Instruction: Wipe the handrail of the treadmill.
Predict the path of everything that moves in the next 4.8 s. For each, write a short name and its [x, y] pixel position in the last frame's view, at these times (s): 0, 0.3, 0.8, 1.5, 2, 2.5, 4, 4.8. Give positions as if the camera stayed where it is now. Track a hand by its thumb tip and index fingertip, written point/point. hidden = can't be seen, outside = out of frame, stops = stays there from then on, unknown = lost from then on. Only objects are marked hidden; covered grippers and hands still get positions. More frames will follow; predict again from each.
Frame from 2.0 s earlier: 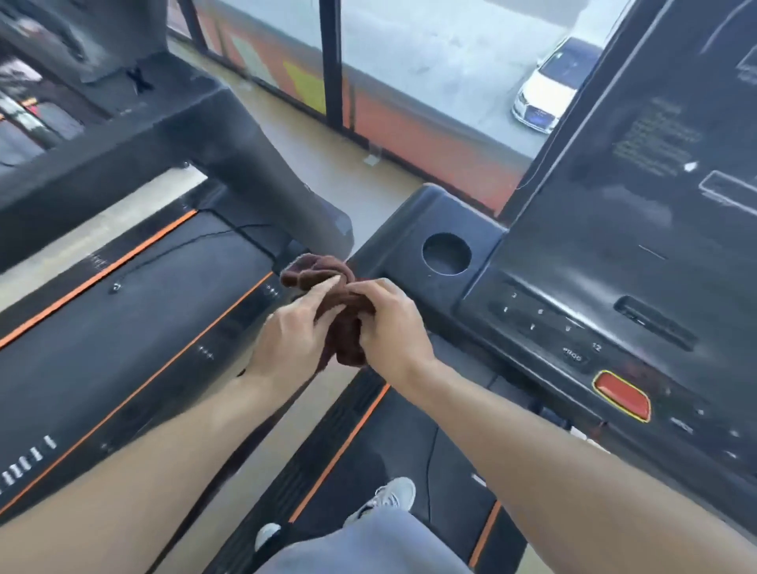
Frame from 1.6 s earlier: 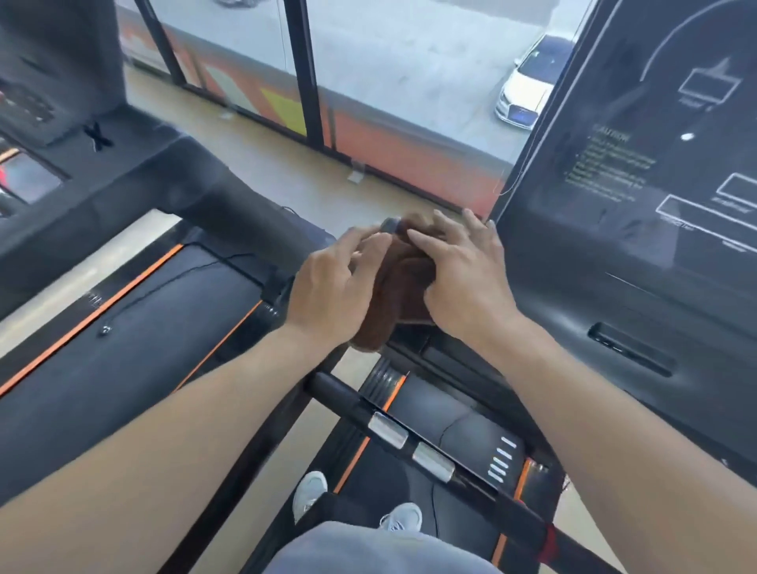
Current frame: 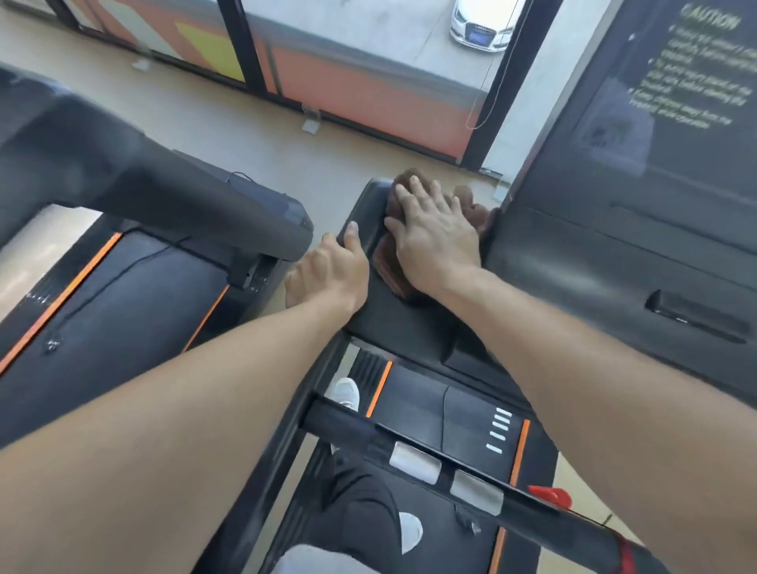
brown cleaning cloth: [408, 231] [438, 235] [433, 239] [433, 240] [438, 240] [443, 250] [373, 415] [356, 475]
left hand: [349, 222]/[337, 245] [349, 221]/[336, 245] [350, 222]/[336, 243] [349, 222]/[335, 242] [349, 222]/[337, 243] [349, 220]/[337, 245] [297, 372]/[263, 341] [300, 373]/[263, 345]
right hand: [392, 215]/[399, 190] [398, 284]/[398, 284] [396, 271]/[409, 289] [413, 286]/[420, 292] [422, 288]/[427, 297] [429, 300]/[408, 303] [342, 470]/[341, 403] [333, 460]/[336, 433]

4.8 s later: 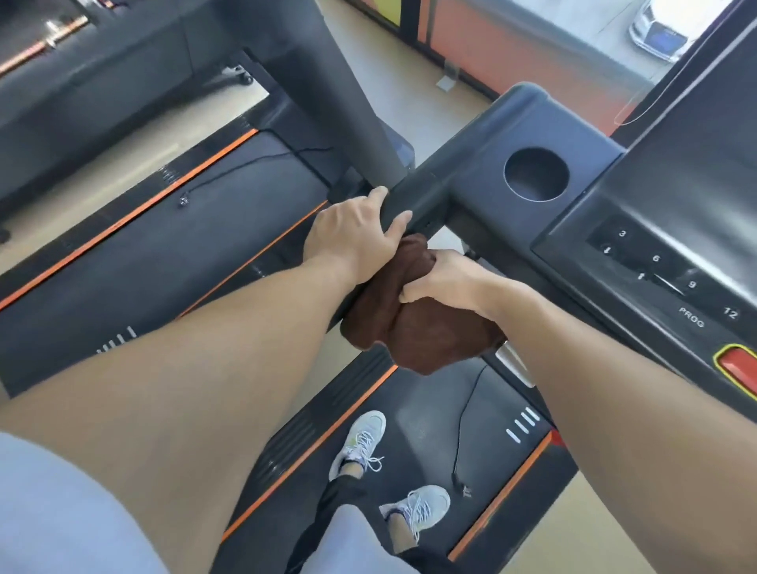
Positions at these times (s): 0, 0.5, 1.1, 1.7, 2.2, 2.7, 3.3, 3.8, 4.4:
brown cleaning cloth: [414, 317] [476, 349] [401, 295] [493, 371] [547, 390] [740, 570] outside outside [650, 523]
left hand: [402, 211]/[377, 186] [401, 215]/[374, 192] [405, 217]/[394, 174] [442, 249]/[439, 219] [546, 342]/[521, 344] outside/[744, 522] [657, 444]/[622, 426] [651, 417]/[617, 418] [691, 432]/[617, 421]
right hand: [401, 294]/[408, 281] [486, 380]/[496, 363] [406, 288]/[430, 262] [533, 431]/[575, 373] [557, 436]/[582, 405] outside [656, 555]/[699, 496] [641, 509]/[668, 463] [681, 480]/[691, 465]

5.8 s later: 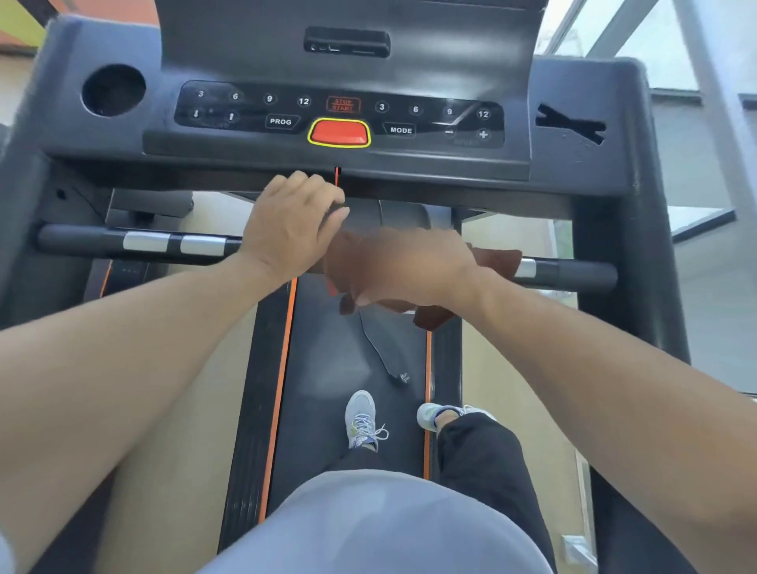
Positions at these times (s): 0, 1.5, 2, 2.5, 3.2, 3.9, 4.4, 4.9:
brown cleaning cloth: [414, 270] [538, 277] [534, 425] outside outside outside outside outside
left hand: [338, 204]/[330, 204] [393, 218]/[392, 196] [555, 357]/[545, 359] outside/[613, 550] outside outside outside outside
right hand: [357, 293]/[391, 254] [564, 305]/[550, 255] [560, 457]/[550, 386] outside/[628, 549] outside outside outside outside

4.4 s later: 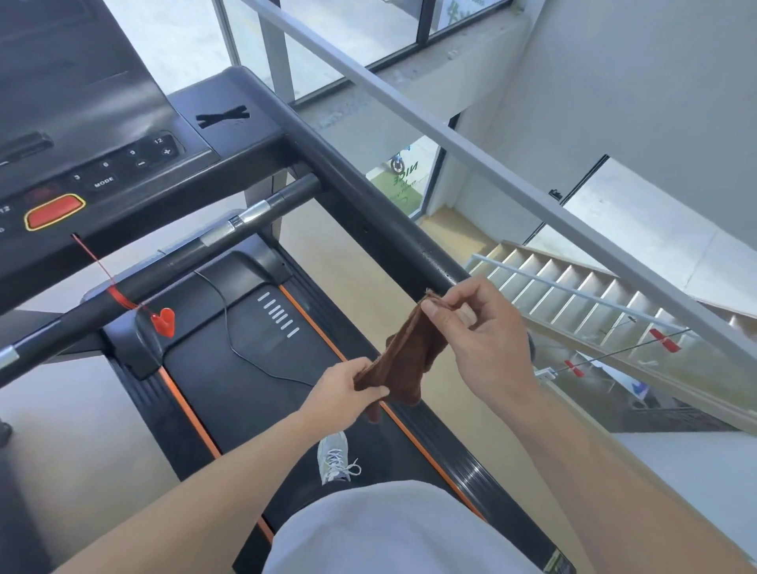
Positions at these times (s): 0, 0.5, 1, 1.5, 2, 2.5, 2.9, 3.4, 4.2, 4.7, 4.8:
brown cleaning cloth: [406, 355] [491, 358] [576, 325] [549, 331] [520, 372] [527, 345] [525, 347] [532, 346] [393, 249] [328, 199] [322, 188]
left hand: [387, 389]/[381, 384] [372, 354]/[384, 351] [529, 332]/[495, 283] [465, 339]/[489, 332] [440, 340]/[461, 326] [440, 333]/[460, 345] [486, 376]/[484, 387] [470, 333]/[435, 329] [369, 227]/[373, 218] [244, 123]/[240, 109] [237, 120]/[235, 103]
right hand: [427, 302]/[446, 310] [577, 290]/[589, 304] [528, 229]/[549, 238] [563, 243]/[570, 251] [542, 262]/[560, 276] [560, 249]/[571, 263] [550, 255]/[564, 269] [577, 205]/[585, 214] [376, 231]/[395, 200] [300, 149]/[300, 123] [288, 144]/[283, 119]

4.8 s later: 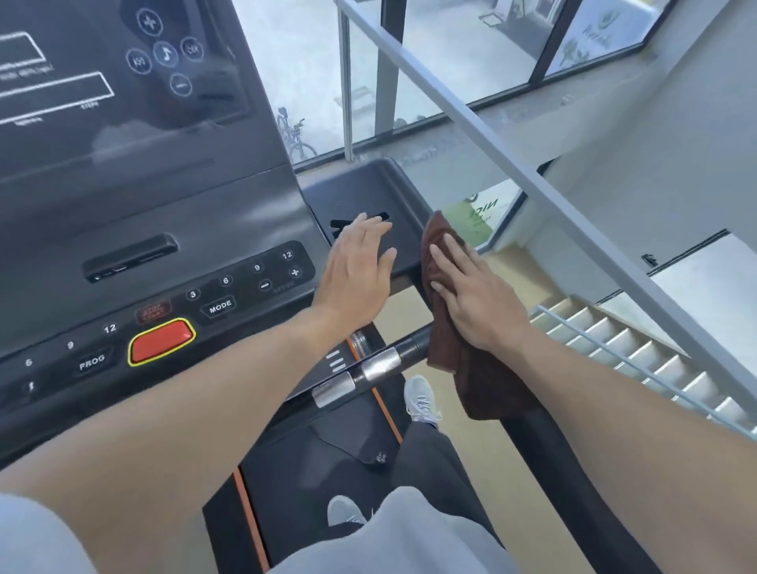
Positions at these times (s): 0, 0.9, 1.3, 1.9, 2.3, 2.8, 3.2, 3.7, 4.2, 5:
brown cleaning cloth: [467, 343] [382, 226] [404, 233] [400, 232] [374, 227] [380, 232] [444, 293] [458, 326] [441, 301] [567, 473]
left hand: [386, 251]/[385, 225] [342, 195]/[304, 181] [370, 208]/[326, 187] [346, 200]/[304, 184] [361, 197]/[303, 182] [368, 196]/[329, 187] [381, 217]/[355, 209] [397, 224]/[363, 211] [398, 229]/[370, 212] [556, 456]/[542, 436]
right hand: [436, 279]/[434, 243] [312, 179]/[310, 176] [357, 241]/[344, 217] [357, 220]/[362, 189] [309, 178]/[301, 176] [363, 188]/[387, 158] [443, 300]/[453, 282] [439, 300]/[477, 280] [412, 278]/[452, 227] [556, 498]/[588, 404]

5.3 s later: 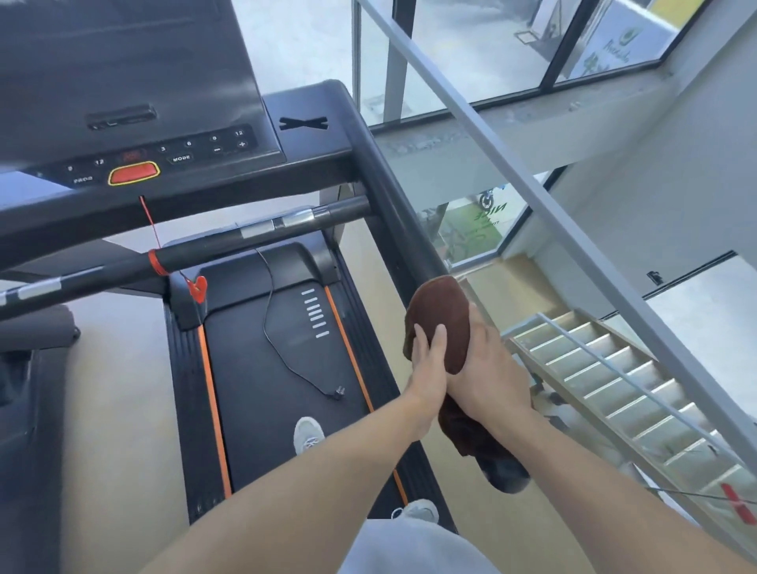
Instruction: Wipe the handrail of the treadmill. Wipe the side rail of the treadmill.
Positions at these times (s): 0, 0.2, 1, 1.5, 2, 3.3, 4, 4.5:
brown cleaning cloth: [447, 349] [448, 350] [413, 277] [428, 301] [497, 433] [537, 302] [495, 262] [456, 176]
left hand: [442, 321]/[417, 321] [438, 290]/[419, 313] [406, 187]/[404, 228] [425, 232]/[409, 269] [499, 381]/[472, 387] [535, 300]/[525, 288] [483, 253]/[476, 253] [436, 169]/[431, 159]
right hand: [434, 355]/[479, 301] [430, 345]/[472, 292] [381, 245]/[412, 190] [402, 292]/[435, 232] [478, 447]/[507, 364] [543, 295]/[525, 290] [506, 241]/[504, 243] [471, 167]/[468, 161]

